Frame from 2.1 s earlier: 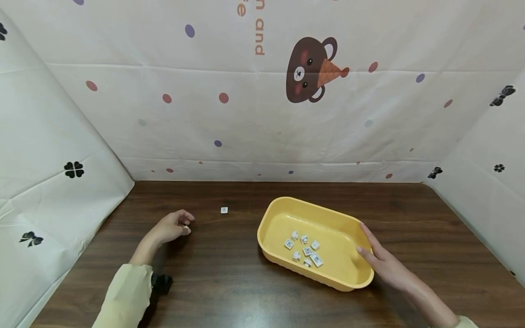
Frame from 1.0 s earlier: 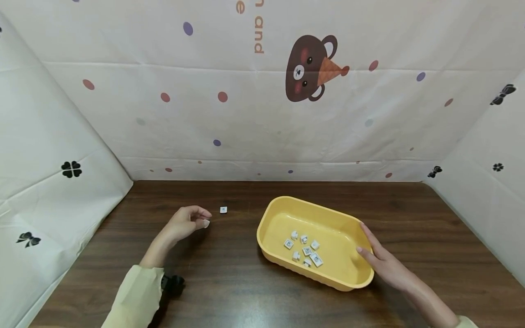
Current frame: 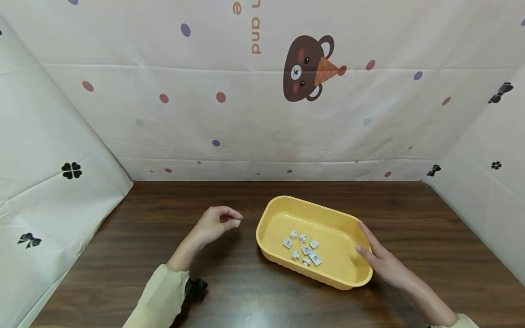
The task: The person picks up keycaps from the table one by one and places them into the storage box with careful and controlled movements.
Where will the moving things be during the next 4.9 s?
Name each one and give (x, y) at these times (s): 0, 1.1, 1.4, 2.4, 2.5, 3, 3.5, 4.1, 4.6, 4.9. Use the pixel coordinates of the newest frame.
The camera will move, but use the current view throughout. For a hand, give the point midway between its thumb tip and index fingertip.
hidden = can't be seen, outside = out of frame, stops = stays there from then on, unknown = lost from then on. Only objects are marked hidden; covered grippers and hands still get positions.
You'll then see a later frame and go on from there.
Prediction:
small white keycap: (237, 222) (273, 223) (285, 226) (300, 235) (300, 236) (302, 239) hidden hidden (294, 249) (294, 249)
left hand: (241, 223) (279, 225) (290, 227) (307, 236) (308, 237) (307, 242) (310, 237) (309, 234) (301, 232) (295, 230)

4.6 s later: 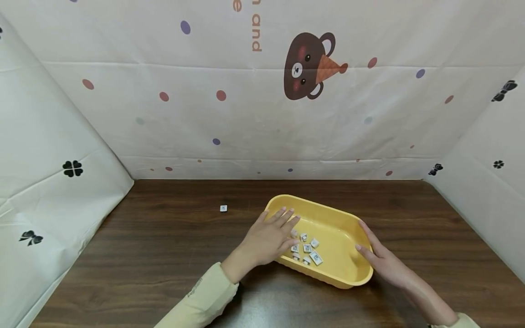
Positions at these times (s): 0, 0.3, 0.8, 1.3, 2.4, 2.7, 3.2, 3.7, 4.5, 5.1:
left hand: (301, 231) (295, 229) (280, 223) (266, 216) (246, 207) (243, 206) (240, 205) (236, 204) (232, 208) (229, 210)

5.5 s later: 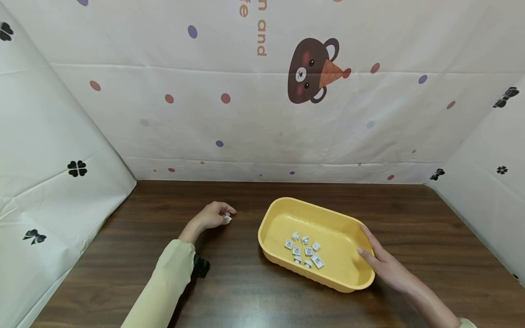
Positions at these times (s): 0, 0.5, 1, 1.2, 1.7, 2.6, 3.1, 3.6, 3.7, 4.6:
small white keycap: (227, 219) (230, 216) (239, 214) (243, 213) (254, 213) (274, 219) (287, 224) (293, 229) (295, 230) (302, 241)
left hand: (231, 218) (234, 217) (243, 214) (248, 213) (259, 214) (281, 221) (293, 225) (301, 231) (302, 232) (310, 243)

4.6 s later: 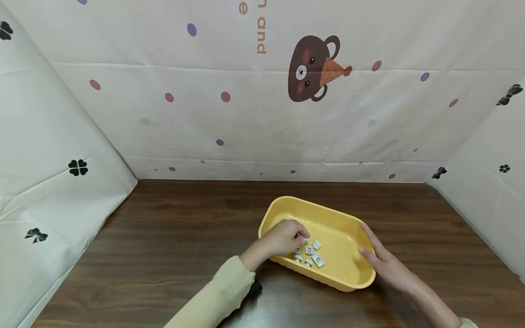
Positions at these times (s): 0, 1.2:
left hand: (310, 242) (296, 234)

